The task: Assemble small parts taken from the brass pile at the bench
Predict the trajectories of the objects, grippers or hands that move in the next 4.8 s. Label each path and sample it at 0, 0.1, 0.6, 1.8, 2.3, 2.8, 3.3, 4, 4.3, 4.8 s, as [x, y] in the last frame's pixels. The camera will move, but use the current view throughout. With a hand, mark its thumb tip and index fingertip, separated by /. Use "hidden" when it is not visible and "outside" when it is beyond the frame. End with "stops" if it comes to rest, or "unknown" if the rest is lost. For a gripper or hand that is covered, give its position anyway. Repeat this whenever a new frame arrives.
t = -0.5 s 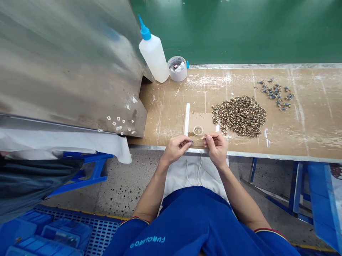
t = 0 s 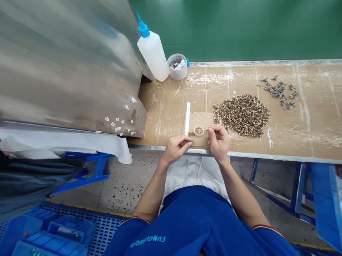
thin wooden toothpick: [204, 129] [203, 130] [200, 130] [199, 130] [201, 136] [197, 140] stops
right hand: [209, 128]/[206, 129] [208, 129]/[205, 130] [203, 129]/[201, 133] [202, 130]/[199, 135] [211, 133]/[208, 135] [203, 138]/[200, 139] [201, 139]/[198, 140] stops

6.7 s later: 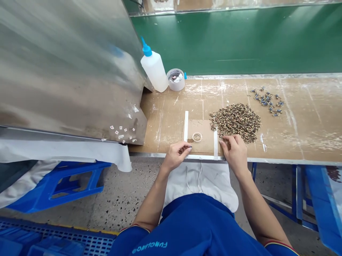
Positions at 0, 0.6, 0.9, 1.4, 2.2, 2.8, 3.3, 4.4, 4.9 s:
small brass part: hidden hidden hidden hidden [211, 150] [199, 147] [195, 148] stops
right hand: [221, 140]/[220, 140] [228, 143]/[223, 142] [223, 142]/[220, 140] [222, 143]/[222, 144] [211, 151]/[210, 152] [199, 148]/[199, 147] [194, 148]/[194, 150] [191, 151]/[194, 153] [193, 149]/[193, 150]

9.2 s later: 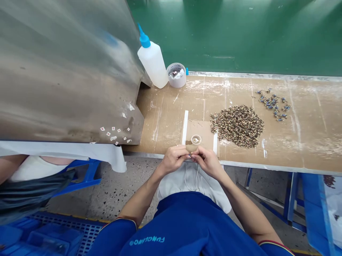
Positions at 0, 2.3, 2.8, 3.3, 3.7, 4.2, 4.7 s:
small dark blue part: hidden hidden hidden hidden [142, 173] [185, 153] [183, 150]
right hand: [192, 155]/[194, 160] [293, 141]/[284, 140] [282, 142]/[276, 141] [280, 141]/[275, 142] [279, 144]/[279, 143] [282, 140]/[282, 141] [285, 140]/[282, 142]

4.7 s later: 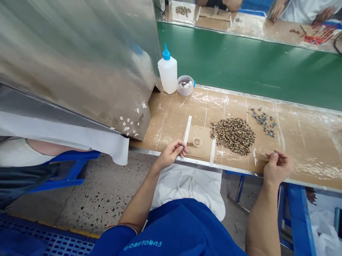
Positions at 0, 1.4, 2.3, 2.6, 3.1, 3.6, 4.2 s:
right hand: [274, 150]/[272, 152] [201, 141]/[197, 144] [200, 140]/[195, 143] [200, 139]/[195, 142] [198, 140]/[193, 143] [200, 141]/[195, 144] [205, 138]/[200, 141]

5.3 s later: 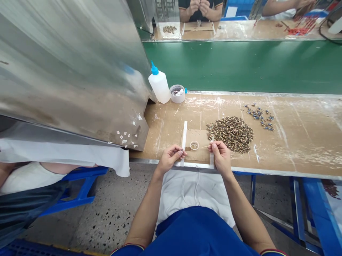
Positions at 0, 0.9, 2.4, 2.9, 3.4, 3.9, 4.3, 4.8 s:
thin wooden toothpick: [205, 146] [204, 146] [204, 148] [201, 148] [194, 145] [194, 144] [194, 144] [197, 152]
small dark blue part: [183, 151] [183, 151] [184, 151] [187, 155] [186, 155] [187, 153] [186, 153] [190, 156]
left hand: [184, 151]/[182, 154] [183, 151]/[182, 154] [184, 152]/[183, 154] [188, 156]/[187, 157] [188, 155]/[187, 158] [189, 155]/[187, 156] [188, 155]/[187, 157] [191, 157]/[190, 161]
right hand: [213, 143]/[210, 145] [211, 144]/[208, 146] [213, 144]/[210, 146] [208, 145]/[206, 147] [197, 143]/[194, 146] [195, 143]/[192, 147] [197, 144]/[194, 148] [205, 148]/[202, 150]

